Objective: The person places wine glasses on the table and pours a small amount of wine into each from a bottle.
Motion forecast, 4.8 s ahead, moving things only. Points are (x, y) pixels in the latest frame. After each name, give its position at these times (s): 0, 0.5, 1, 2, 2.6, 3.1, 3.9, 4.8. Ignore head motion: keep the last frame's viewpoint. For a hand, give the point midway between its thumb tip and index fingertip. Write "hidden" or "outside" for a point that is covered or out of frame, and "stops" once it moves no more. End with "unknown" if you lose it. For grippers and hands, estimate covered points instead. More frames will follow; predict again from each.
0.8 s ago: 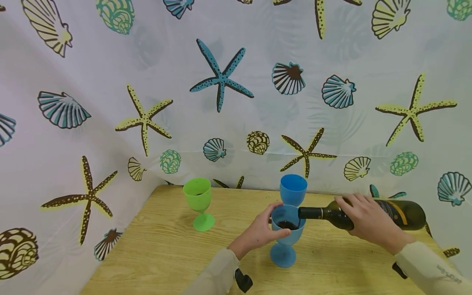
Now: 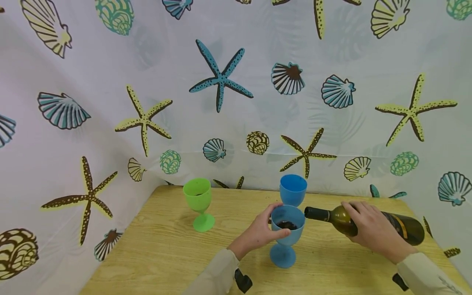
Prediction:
dark green wine bottle: (370, 224) (368, 226) (362, 224) (356, 219) (357, 218) (357, 218) hidden (358, 218)
light blue plastic goblet: (286, 234) (286, 234) (286, 233) (286, 234) (286, 233) (286, 233) (285, 233) (269, 221)
right hand: (320, 213) (326, 211) (327, 205) (331, 196) (334, 196) (335, 195) unknown

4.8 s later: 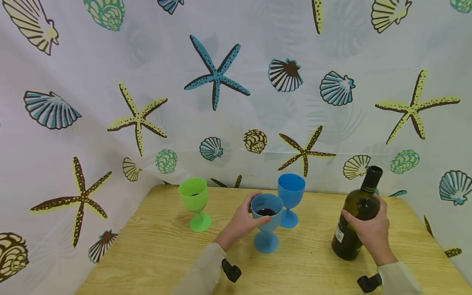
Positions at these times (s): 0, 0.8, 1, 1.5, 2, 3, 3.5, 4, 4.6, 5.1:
light blue plastic goblet: (266, 221) (245, 209) (242, 208) (236, 207) stops
left hand: (250, 198) (231, 188) (227, 187) (222, 185) (221, 185) (244, 182) (261, 184) (272, 183) (273, 179) (274, 178)

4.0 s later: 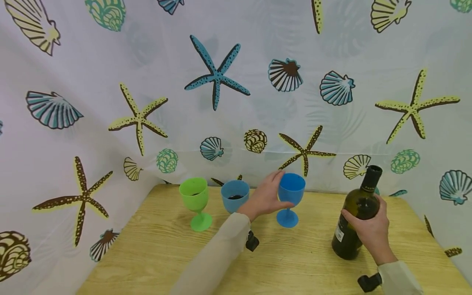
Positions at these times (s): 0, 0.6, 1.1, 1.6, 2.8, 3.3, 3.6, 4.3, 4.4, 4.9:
bright blue plastic goblet: (290, 198) (290, 198) (291, 198) (290, 199) (288, 211) (288, 219) (288, 222) (288, 228) stops
left hand: (272, 183) (274, 178) (274, 178) (272, 178) (270, 190) (270, 196) (270, 198) (270, 203) stops

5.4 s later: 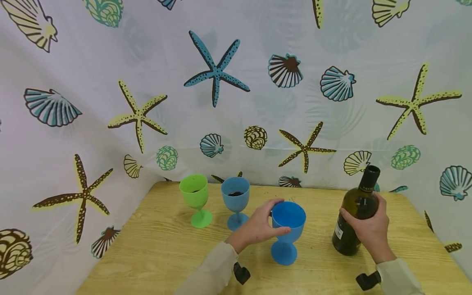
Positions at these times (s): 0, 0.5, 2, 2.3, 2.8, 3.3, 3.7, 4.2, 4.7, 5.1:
dark green wine bottle: (356, 215) (353, 216) (361, 223) (362, 221) (365, 217) (366, 214) (366, 212) (367, 209) stops
right hand: (333, 194) (327, 196) (312, 211) (313, 211) (316, 208) (315, 208) (314, 207) (314, 205) stops

